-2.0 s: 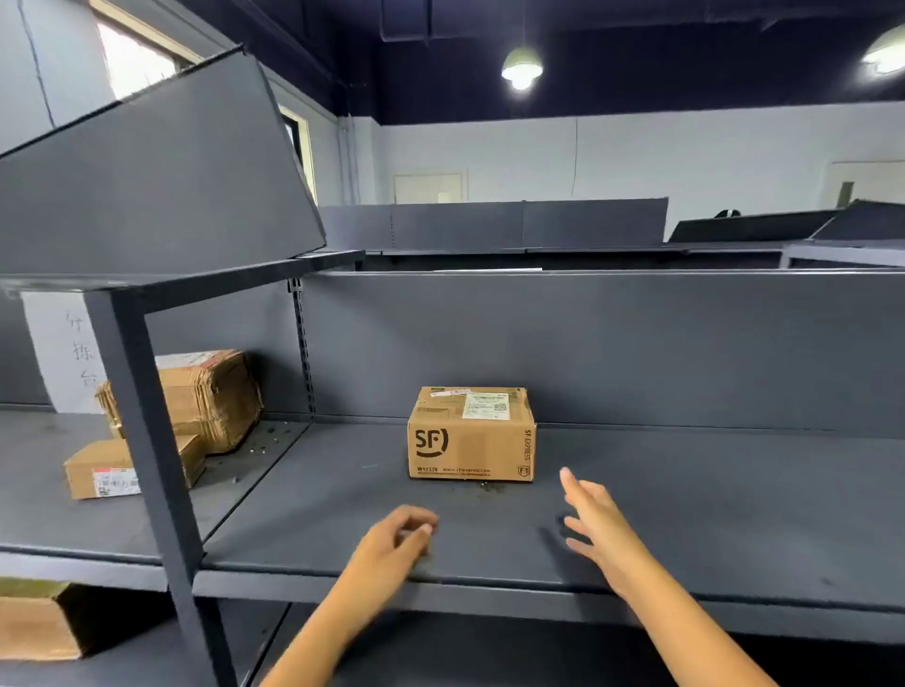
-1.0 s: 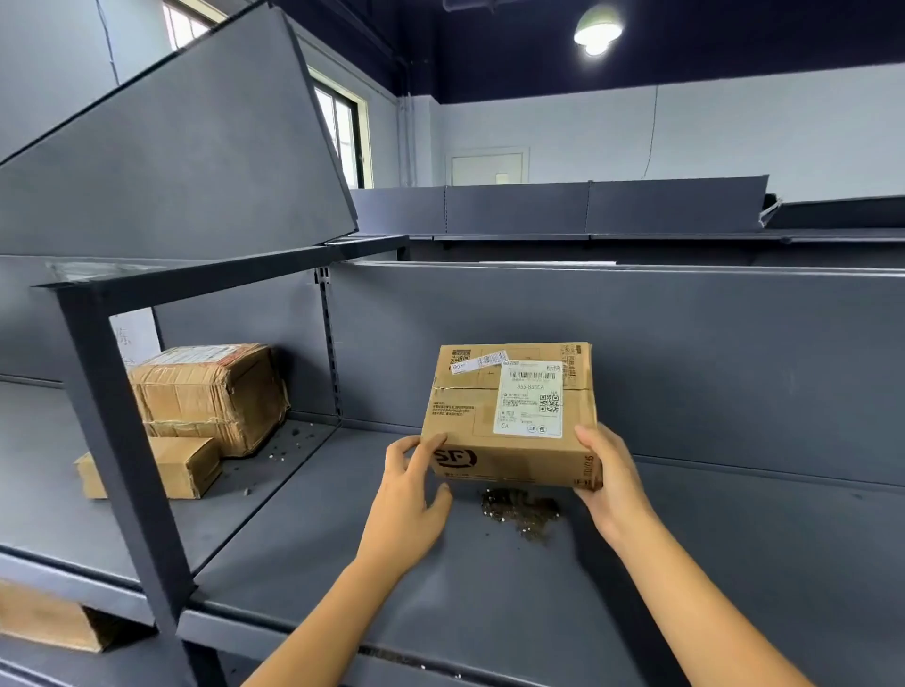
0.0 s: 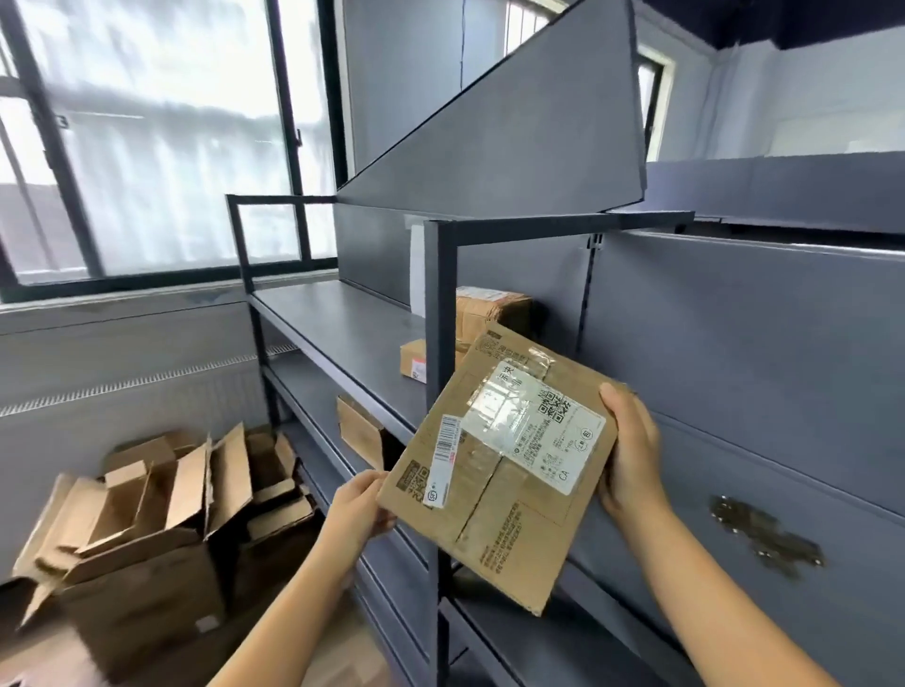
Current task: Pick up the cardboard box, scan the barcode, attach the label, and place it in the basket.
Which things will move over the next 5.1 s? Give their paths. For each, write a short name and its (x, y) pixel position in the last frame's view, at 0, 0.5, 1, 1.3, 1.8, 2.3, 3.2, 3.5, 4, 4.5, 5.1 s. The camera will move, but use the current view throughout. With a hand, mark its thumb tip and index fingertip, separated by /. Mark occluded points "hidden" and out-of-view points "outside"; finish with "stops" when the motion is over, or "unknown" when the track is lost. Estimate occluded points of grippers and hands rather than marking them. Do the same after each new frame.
small SF cardboard box: (502, 465) (143, 533) outside hidden hidden hidden hidden hidden hidden hidden hidden
left hand: (396, 487)/(411, 486) outside/(5, 577) unknown
right hand: (595, 386)/(586, 391) (190, 401)/(201, 408) outside unknown

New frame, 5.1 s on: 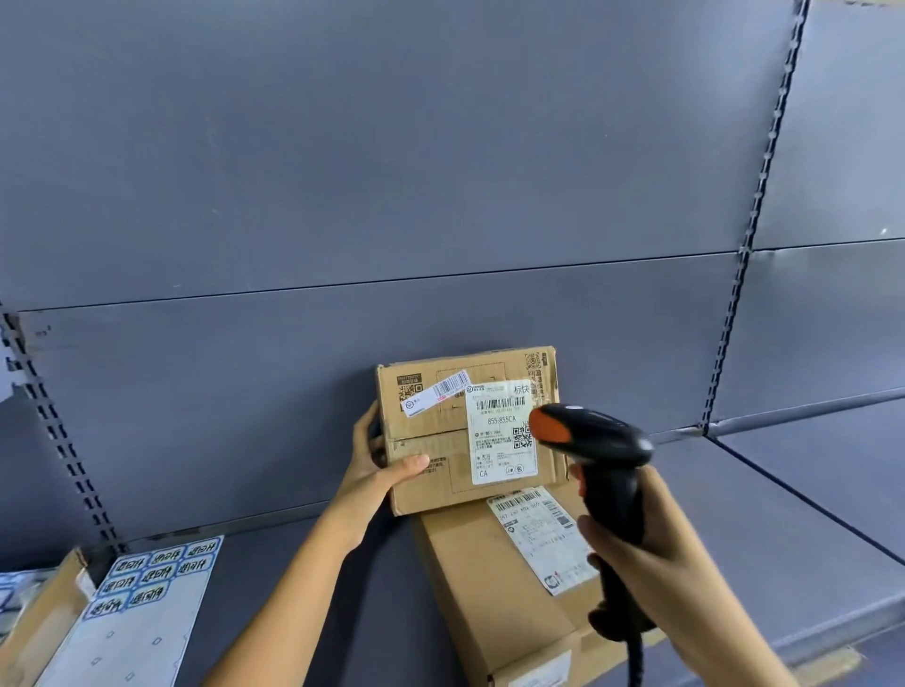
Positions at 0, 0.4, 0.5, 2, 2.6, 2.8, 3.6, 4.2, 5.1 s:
small SF cardboard box: (472, 429) (471, 430) (471, 430) (474, 431) (488, 483) (492, 475) stops
black and orange barcode scanner: (605, 489) (570, 486) (567, 485) (632, 489) hidden hidden hidden hidden hidden
white sheet of blue-edged labels: (137, 616) (137, 616) (137, 616) (137, 616) (137, 616) (137, 616) (159, 643) (210, 641) (226, 630)
left hand: (432, 466)/(392, 404) (430, 468)/(393, 405) (430, 466)/(392, 406) (433, 466)/(394, 407) (410, 450)/(433, 511) (351, 483)/(359, 505) (175, 666)/(169, 635) (210, 598)/(171, 541) (214, 580)/(210, 564)
right hand: (579, 530)/(581, 482) (553, 520)/(561, 484) (550, 524)/(556, 484) (631, 456)/(648, 432) (533, 428)/(527, 397) (539, 391)/(543, 346) (196, 629)/(183, 625) (219, 600)/(191, 594) (224, 571)/(203, 587)

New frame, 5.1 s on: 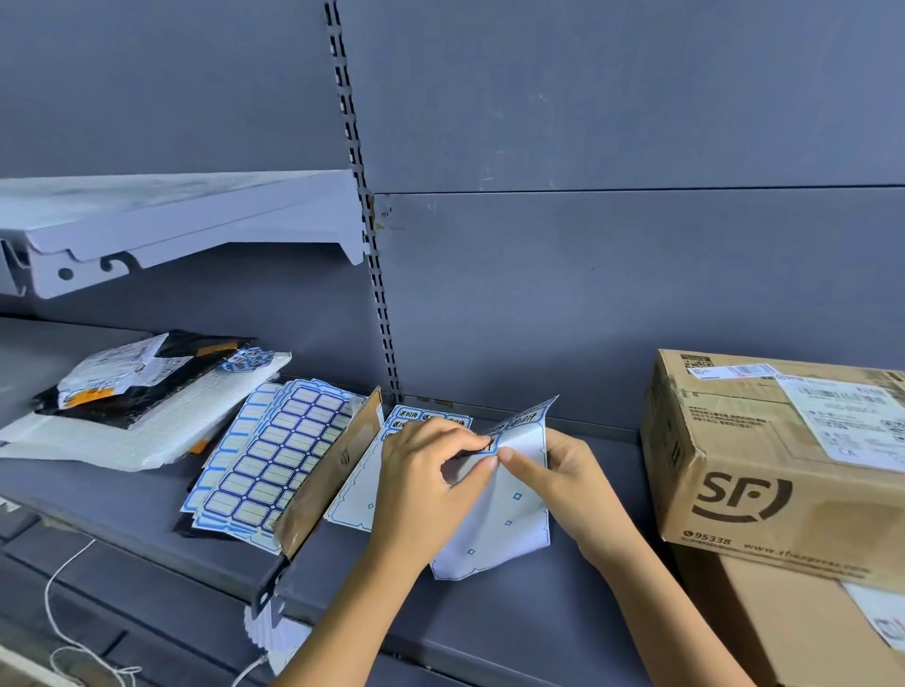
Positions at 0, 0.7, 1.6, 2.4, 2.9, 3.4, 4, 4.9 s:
small SF cardboard box: (786, 460) (786, 460) (786, 460) (786, 460) (786, 460) (785, 480) (725, 421) (693, 429)
white sheet of blue-edged labels: (496, 496) (489, 489) (469, 521) (447, 498) stops
small blue-edged label sticker: hidden (466, 435) (448, 434) (393, 424) (455, 408) (880, 364) outside (874, 370)
left hand: (494, 452)/(489, 437) (470, 443)/(473, 452) (439, 439)/(448, 441) (379, 423)/(384, 424) (458, 427)/(457, 411) (716, 394)/(660, 414) (655, 426)/(592, 322) (606, 431)/(607, 354)
right hand: (499, 447)/(486, 453) (492, 452)/(475, 442) (507, 436)/(483, 424) (479, 437)/(497, 406) (465, 411)/(461, 430) outside/(897, 377) outside (897, 353)/outside

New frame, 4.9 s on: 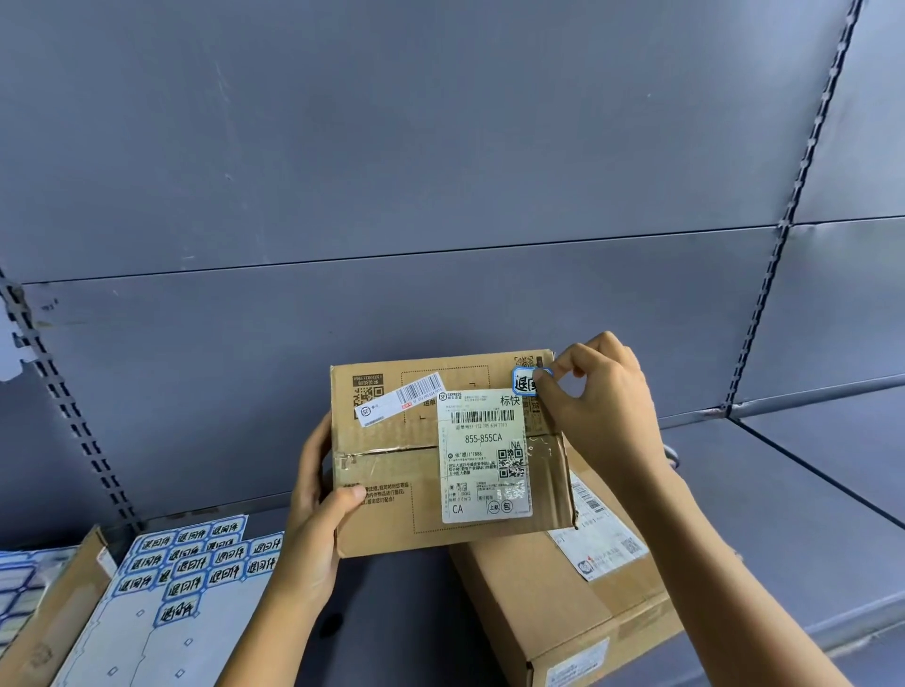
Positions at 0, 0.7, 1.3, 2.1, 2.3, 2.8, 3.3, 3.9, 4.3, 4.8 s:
small SF cardboard box: (451, 453) (451, 457) (451, 458) (523, 472) (727, 525) hidden hidden hidden outside outside
small blue-edged label sticker: (530, 381) (536, 386) (535, 386) (628, 401) outside hidden hidden hidden outside outside
left hand: (361, 495)/(349, 418) (359, 497)/(351, 421) (358, 498)/(350, 421) (366, 469)/(385, 418) (396, 500)/(412, 484) outside unknown
right hand: (537, 367)/(550, 375) (512, 378)/(532, 358) (515, 376)/(519, 367) (609, 491)/(596, 410) (855, 615)/(837, 507) unknown

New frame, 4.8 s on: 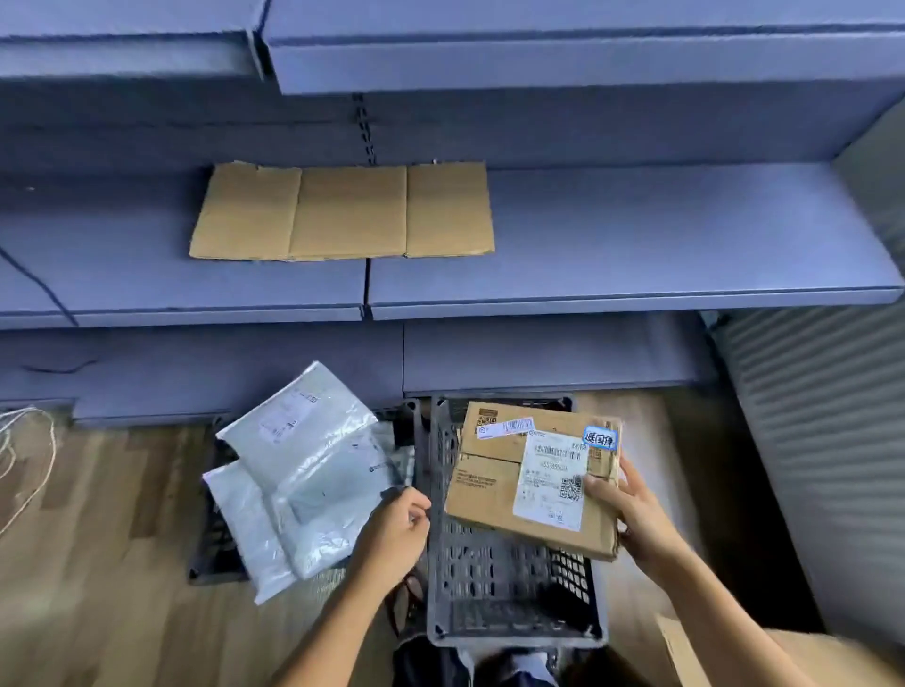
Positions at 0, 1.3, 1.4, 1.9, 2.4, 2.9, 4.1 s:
small SF cardboard box: (534, 479) (480, 454) stops
small blue-edged label sticker: (600, 439) (509, 436) stops
black plastic basket: (513, 531) (513, 531) (513, 531) (512, 520) (561, 518) (565, 507) (552, 527)
left hand: (421, 512)/(433, 505) (460, 510)/(452, 483) (468, 509)/(457, 483) (485, 488)/(476, 461) (532, 485)/(521, 458) (527, 486)/(522, 459) (370, 489)/(361, 455)
right hand: (584, 485)/(583, 448) (541, 469)/(540, 442) (574, 482)/(580, 453) (590, 490)/(589, 481) (642, 491)/(639, 480) (640, 479)/(639, 467) (423, 465)/(418, 427)

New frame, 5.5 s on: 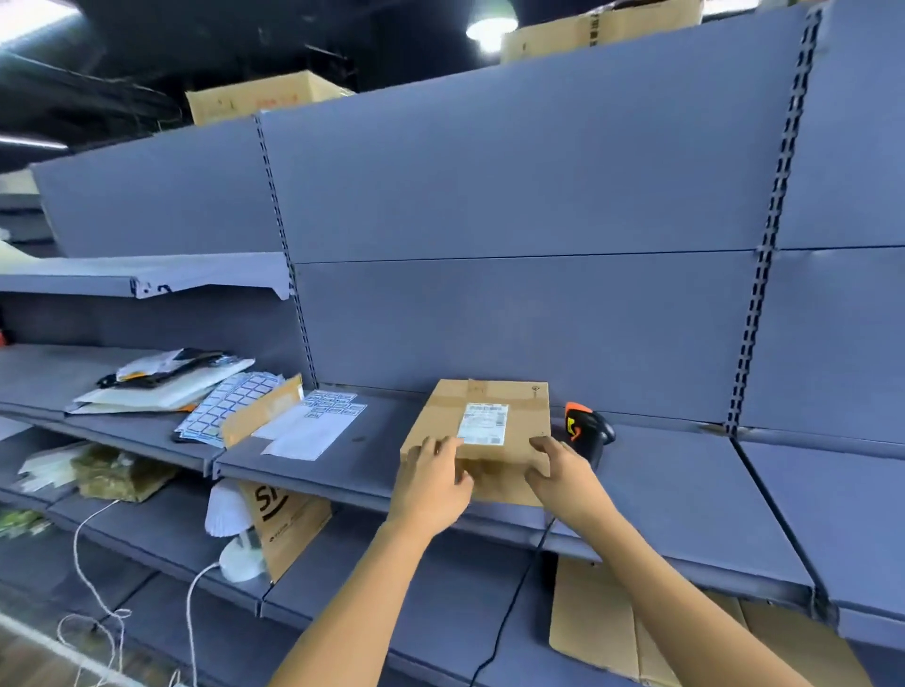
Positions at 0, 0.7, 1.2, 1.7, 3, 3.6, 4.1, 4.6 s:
black and orange barcode scanner: (587, 431) (587, 431) (587, 431) (575, 440) (434, 412) (573, 449) (563, 439) (563, 439)
flat taped cardboard box: (481, 436) (473, 430) (456, 394) (462, 391) (457, 386) (460, 387) (461, 388) (435, 431)
left hand: (463, 464)/(460, 440) (432, 413)/(424, 422) (420, 396)/(413, 393) (422, 395)/(412, 388) (421, 392)/(411, 383) (422, 394)/(413, 385) (421, 394)/(413, 388) (392, 408)/(388, 429)
right hand: (529, 465)/(531, 436) (497, 439)/(530, 441) (514, 432)/(524, 420) (559, 456)/(565, 454) (426, 440)/(438, 418) (576, 449)/(580, 455) (533, 414)/(540, 402) (489, 428)/(476, 436)

